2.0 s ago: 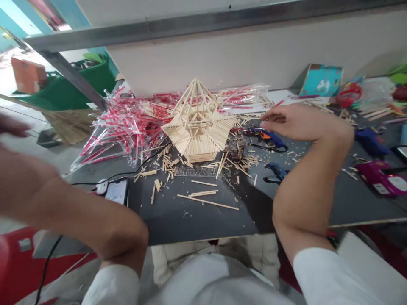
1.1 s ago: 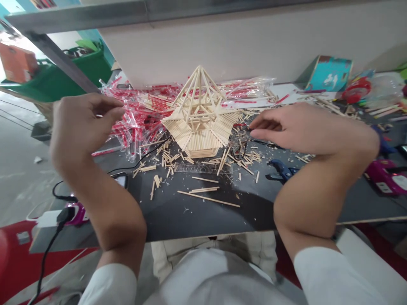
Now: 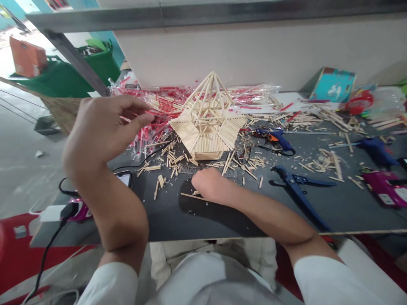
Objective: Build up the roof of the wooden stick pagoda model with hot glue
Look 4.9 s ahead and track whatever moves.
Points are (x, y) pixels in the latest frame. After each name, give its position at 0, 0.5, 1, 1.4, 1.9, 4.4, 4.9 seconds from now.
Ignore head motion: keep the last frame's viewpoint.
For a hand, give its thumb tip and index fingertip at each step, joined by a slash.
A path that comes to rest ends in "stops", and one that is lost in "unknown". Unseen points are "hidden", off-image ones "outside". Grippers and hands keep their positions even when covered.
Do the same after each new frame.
short wooden stick: hidden hidden hidden (226, 145) (222, 114) (160, 90) (171, 91)
blue hot glue gun with orange trigger: (275, 139) (275, 139) (275, 139) hidden hidden hidden (305, 85)
red and clear plastic wrapper: hidden hidden hidden hidden hidden (261, 135) (261, 106)
left hand: (154, 115)/(151, 113) (166, 124)/(164, 128) (219, 151)/(205, 152) (217, 153)/(214, 154) (217, 130)/(217, 137) (165, 102)/(169, 102) (174, 106)/(177, 111)
right hand: (202, 189)/(201, 190) (209, 178)/(205, 184) (236, 152)/(239, 161) (233, 145)/(232, 152) (233, 107)/(235, 87) unknown

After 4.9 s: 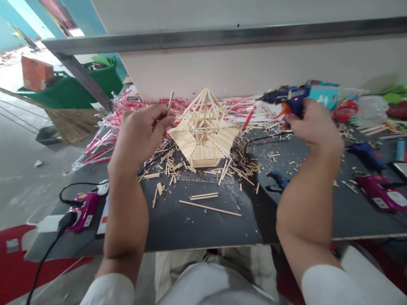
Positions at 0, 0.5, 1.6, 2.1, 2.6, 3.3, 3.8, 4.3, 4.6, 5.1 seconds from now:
short wooden stick: (170, 105) (185, 111) hidden hidden hidden (182, 118) (181, 111) (190, 116) stops
blue hot glue gun with orange trigger: (291, 97) (278, 122) (318, 79) (308, 73) (284, 82) (247, 100) stops
red and clear plastic wrapper: (249, 118) hidden (161, 110) (138, 135) hidden hidden hidden hidden hidden hidden
left hand: (172, 118)/(175, 123) (185, 127)/(190, 123) (160, 118)/(157, 120) (141, 126)/(123, 128) unknown
right hand: (287, 117)/(288, 109) (285, 137)/(285, 135) (299, 115)/(310, 100) (276, 107)/(299, 89) (268, 107)/(284, 94) (248, 113)/(248, 102) (250, 114)/(249, 102) (250, 113)/(250, 100) (249, 115)/(249, 104) (248, 115)/(248, 106)

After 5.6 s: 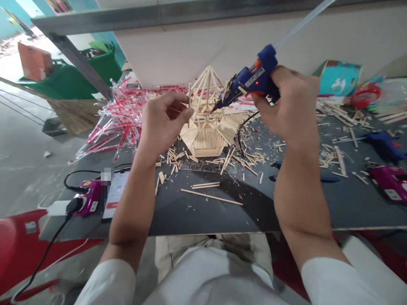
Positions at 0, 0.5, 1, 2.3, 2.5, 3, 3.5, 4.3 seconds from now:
short wooden stick: (189, 102) (195, 106) (203, 107) (204, 108) (204, 108) (204, 107) (198, 108) (206, 116)
blue hot glue gun with orange trigger: (256, 79) (264, 70) (273, 63) (265, 69) (266, 69) (276, 66) (282, 131) (283, 134)
left hand: (192, 113)/(190, 104) (195, 115)/(194, 109) (196, 119)/(199, 114) (197, 122)/(201, 117) (197, 122)/(201, 118) (199, 120)/(200, 117) (201, 114)/(197, 109) (204, 108)/(195, 102)
right hand: (252, 97)/(254, 86) (258, 91)/(263, 85) (263, 86)/(270, 81) (256, 89)/(261, 83) (257, 90)/(261, 84) (265, 90)/(271, 81) (282, 117)/(293, 122) (204, 130)/(207, 144)

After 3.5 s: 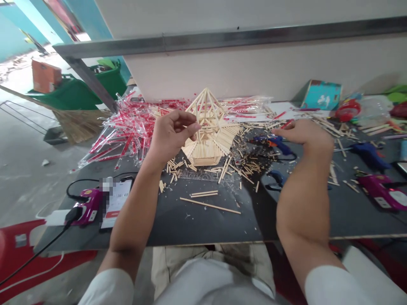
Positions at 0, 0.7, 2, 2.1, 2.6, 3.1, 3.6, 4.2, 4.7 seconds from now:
short wooden stick: (196, 123) (204, 130) (208, 125) stops
left hand: (200, 128)/(196, 124) (202, 123)/(195, 118) (197, 127)/(207, 118) stops
right hand: (273, 130)/(283, 135) (203, 142)/(205, 155) (205, 138)/(203, 147) unknown

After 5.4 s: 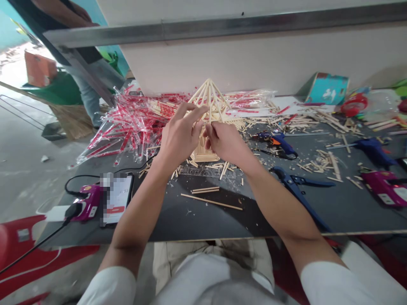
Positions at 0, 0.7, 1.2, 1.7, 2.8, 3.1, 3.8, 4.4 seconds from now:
blue hot glue gun with orange trigger: (277, 141) (277, 141) (277, 140) (319, 75) (266, 62) stops
left hand: (199, 123)/(209, 110) (197, 120)/(206, 109) (197, 121)/(204, 115) (195, 119)/(202, 112) stops
right hand: (206, 126)/(207, 141) (265, 122)/(274, 132) (270, 141)/(282, 143) (290, 99)/(324, 81) (258, 92)/(272, 62) (257, 92)/(269, 61) (258, 90)/(267, 59) (257, 90)/(265, 60)

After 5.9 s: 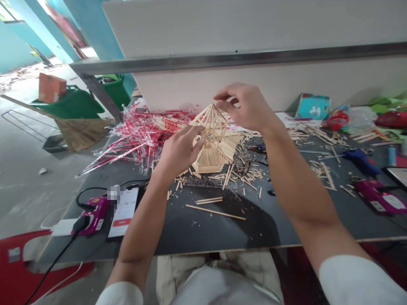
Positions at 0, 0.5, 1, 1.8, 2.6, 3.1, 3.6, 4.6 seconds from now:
left hand: (202, 141)/(205, 131) (201, 141)/(204, 133) (200, 143)/(204, 134) (199, 139)/(200, 135) (195, 138)/(193, 134) (195, 142)/(194, 137) (188, 141)/(186, 139) (185, 147)/(181, 148)
right hand: (216, 105)/(211, 101) (208, 110)/(212, 107) (220, 82)/(226, 90) (281, 100)/(286, 91) (283, 103)/(281, 97) (287, 115)/(271, 117) (281, 117)/(281, 112) (294, 97)/(287, 101)

